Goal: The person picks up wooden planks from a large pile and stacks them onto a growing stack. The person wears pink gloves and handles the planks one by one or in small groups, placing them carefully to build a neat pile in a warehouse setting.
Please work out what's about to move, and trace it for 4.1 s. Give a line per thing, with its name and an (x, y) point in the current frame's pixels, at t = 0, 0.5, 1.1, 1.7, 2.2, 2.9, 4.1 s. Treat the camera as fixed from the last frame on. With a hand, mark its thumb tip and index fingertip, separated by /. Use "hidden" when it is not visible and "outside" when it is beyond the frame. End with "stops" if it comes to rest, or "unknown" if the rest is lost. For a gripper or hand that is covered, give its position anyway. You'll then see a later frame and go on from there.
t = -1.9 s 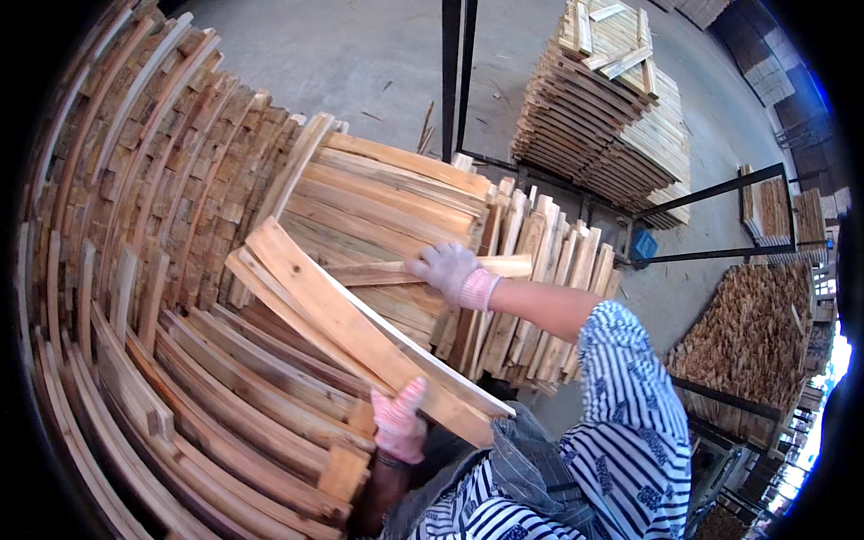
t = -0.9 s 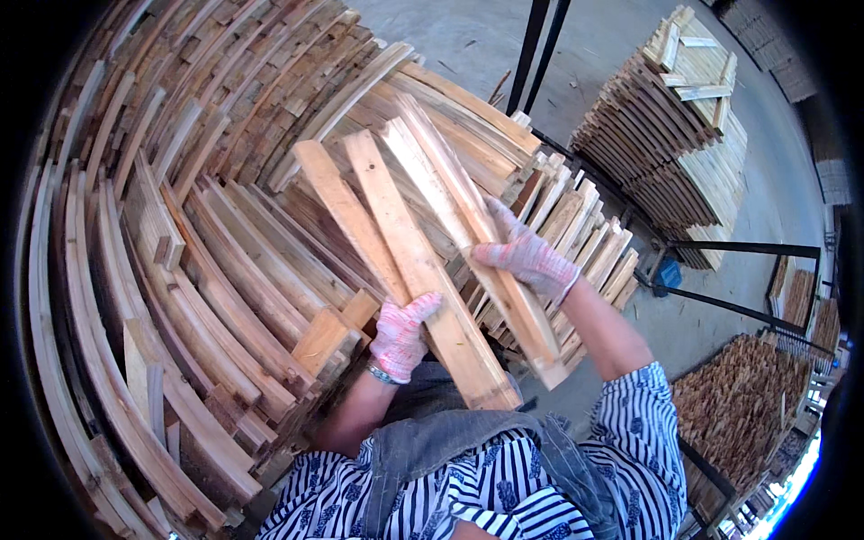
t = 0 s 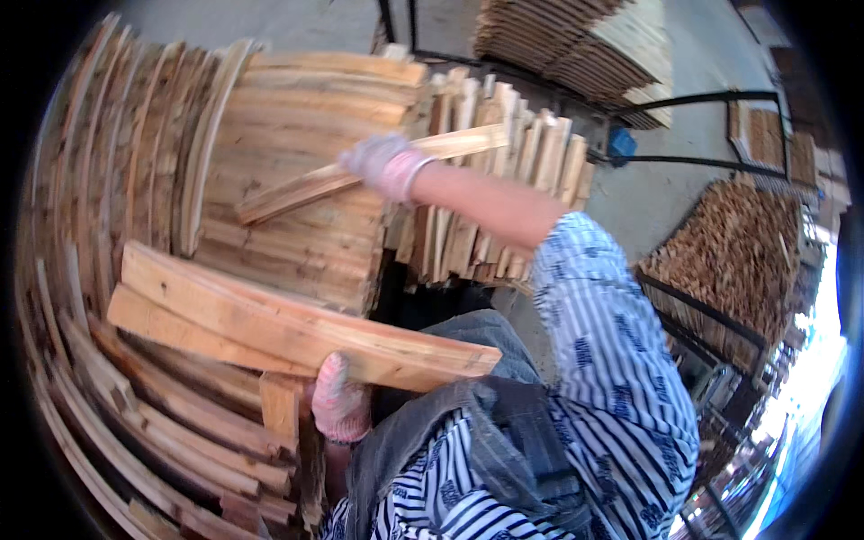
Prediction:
pale narrow wooden planks: (371, 169) (373, 166) (313, 176) (333, 195) (348, 205) (338, 184) (338, 184)
bunch of wide orange-tan planks: (290, 327) (273, 347) (275, 358) (270, 360) (280, 349) (306, 242) (319, 149)
left hand: (327, 361)/(340, 332) (345, 379)/(337, 336) (330, 381)/(328, 354) (336, 381)/(337, 364) (337, 377)/(341, 368) (351, 267)/(323, 245) (394, 391)/(378, 364)
right hand: (376, 173)/(360, 168) (392, 160)/(374, 152) (337, 147)/(334, 141) (346, 175)/(338, 175) (362, 183)/(340, 195) (342, 308)/(324, 204) (201, 210)/(193, 207)

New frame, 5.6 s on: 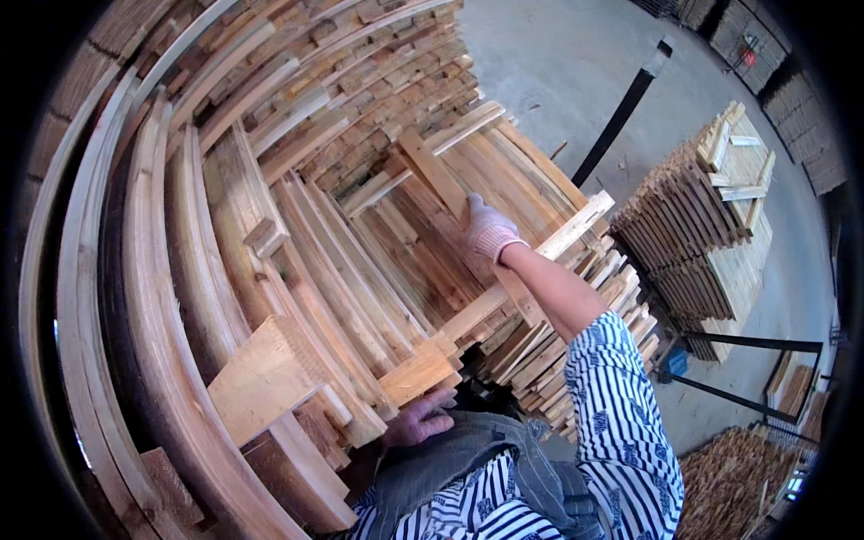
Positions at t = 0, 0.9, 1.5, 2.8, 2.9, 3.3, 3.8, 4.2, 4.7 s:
bunch of wide orange-tan planks: (466, 219) (414, 261) (409, 261) (413, 262) (416, 266) (410, 258) (406, 268) stops
bundle of grey-brown wooden planks: hidden hidden hidden hidden hidden hidden (573, 303) (573, 303) (571, 322)
left hand: (452, 420)/(453, 395) (450, 425)/(449, 395) (451, 428)/(451, 398) (453, 433)/(455, 399) (453, 434)/(455, 400) (444, 432)/(449, 399) (434, 422)/(440, 397) (453, 442)/(462, 434) (509, 337)/(485, 327)
right hand: (461, 230)/(473, 202) (410, 247)/(419, 238) (410, 248)/(419, 236) (389, 272)/(400, 243) (395, 282)/(407, 254) (383, 258)/(391, 237) (392, 267)/(406, 243) (529, 324)/(535, 315) (573, 353)/(589, 356)

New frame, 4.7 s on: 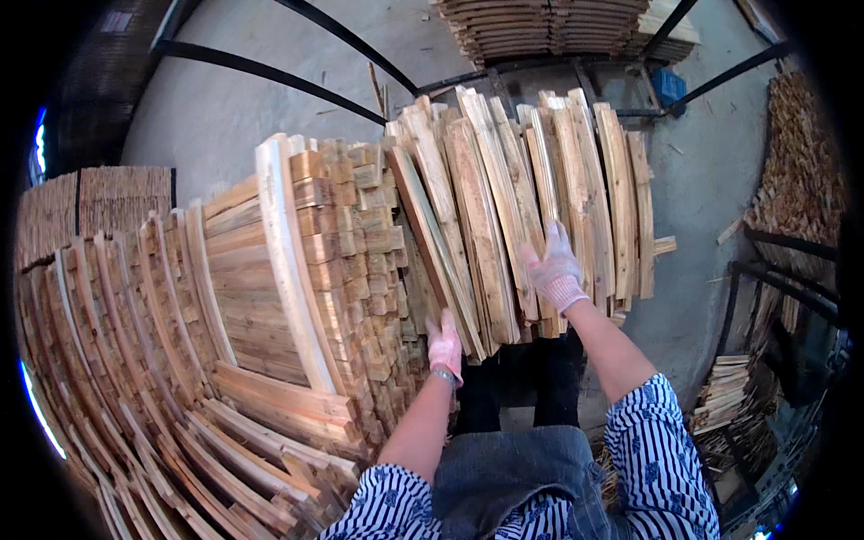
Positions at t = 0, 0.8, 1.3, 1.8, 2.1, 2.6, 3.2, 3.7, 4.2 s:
bundle of grey-brown wooden planks: (466, 236) (483, 230) (502, 250) (523, 333) (518, 371) (303, 393) (80, 350) (154, 271) (125, 382)
left hand: (446, 310)/(430, 315) (522, 291)/(500, 280) (513, 280)/(506, 270) (544, 342)/(508, 329) (560, 383)/(495, 340) (438, 459)/(356, 372) (173, 432)/(157, 405) (179, 339)/(172, 326) (132, 426)/(135, 398)
right hand: (523, 248)/(552, 222) (508, 234)/(550, 210) (511, 266)/(543, 221) (553, 340)/(549, 305) (569, 377)/(568, 301) (439, 437)/(397, 304) (158, 460)/(110, 343) (214, 324)/(198, 297) (128, 404)/(135, 332)

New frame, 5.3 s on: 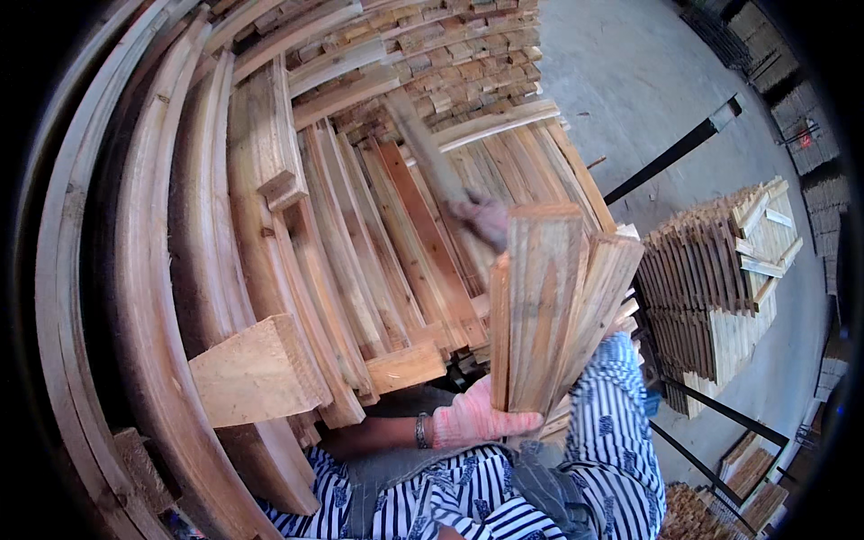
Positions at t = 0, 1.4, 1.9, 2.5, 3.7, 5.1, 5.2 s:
bundle of grey-brown wooden planks: (553, 317) (505, 272) (480, 258) (451, 242) (449, 233) hidden hidden
bundle of pale wooden planks: (573, 326) (573, 326) (573, 326) (573, 326) (573, 326) (543, 341) (544, 340)
left hand: (539, 422)/(539, 379) (502, 314)/(500, 279) (485, 346)/(490, 335) (474, 331)/(478, 323) (486, 360)/(485, 336) (486, 362)/(490, 368) (490, 366)/(495, 372)
right hand: (457, 211)/(459, 198) (507, 349)/(537, 285) (509, 213)/(529, 174) (449, 228)/(470, 189) (467, 210)/(479, 189) (544, 361)/(567, 378) (539, 359)/(565, 376)

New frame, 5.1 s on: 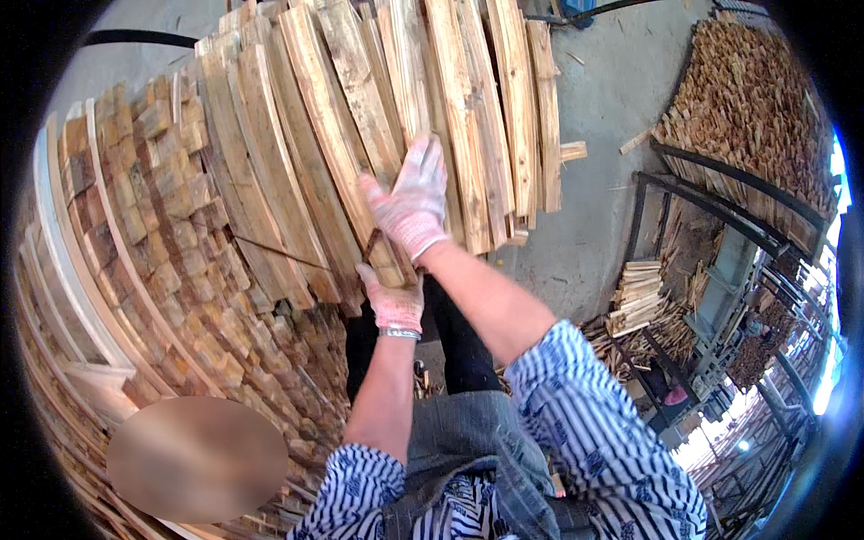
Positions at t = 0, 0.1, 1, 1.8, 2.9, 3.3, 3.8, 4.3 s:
bundle of pale wooden planks: (367, 142) (366, 139) (378, 134) (384, 130) (499, 318) (490, 295) (151, 365) (105, 359)
left hand: (357, 263)/(381, 245) (364, 261)/(387, 242) (411, 250)/(424, 238) (361, 189)/(381, 179) (465, 298)/(478, 280) (495, 338)/(448, 283) (190, 485)/(166, 416) (146, 427)/(169, 411)
right hand: (375, 175)/(436, 132) (367, 183)/(431, 133) (398, 162)/(445, 134) (420, 151)/(437, 134) (492, 293)/(481, 267) (540, 325)/(521, 254) (172, 448)/(130, 295) unknown

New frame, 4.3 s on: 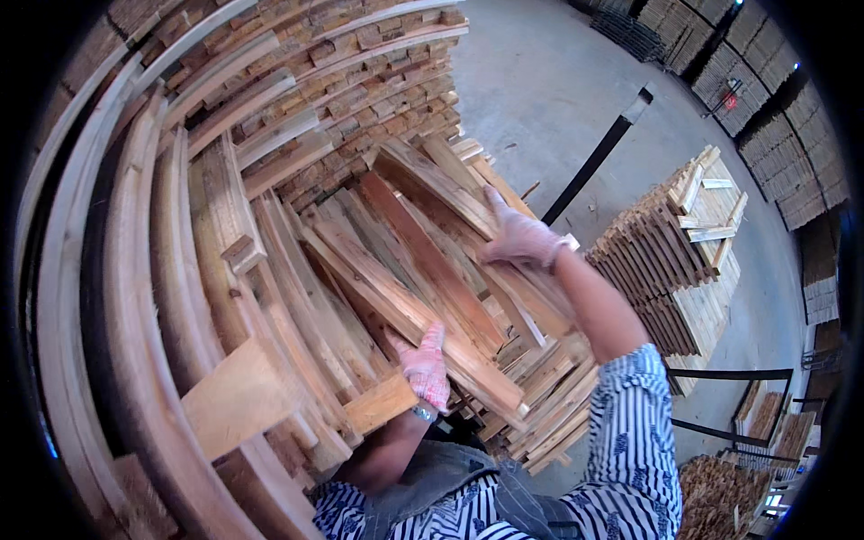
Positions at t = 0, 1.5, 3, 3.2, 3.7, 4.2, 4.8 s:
bundle of pale wooden planks: (445, 277) (440, 278) (428, 280) (431, 281) (427, 267) (438, 263) (433, 287)
left hand: (435, 323)/(393, 318) (451, 336)/(400, 336) stops
right hand: (481, 262)/(491, 198) (435, 251)/(458, 212) (437, 241)/(436, 218) (441, 251)/(435, 231) (436, 231)/(447, 209) (471, 220)/(489, 203) (474, 232)/(493, 215)

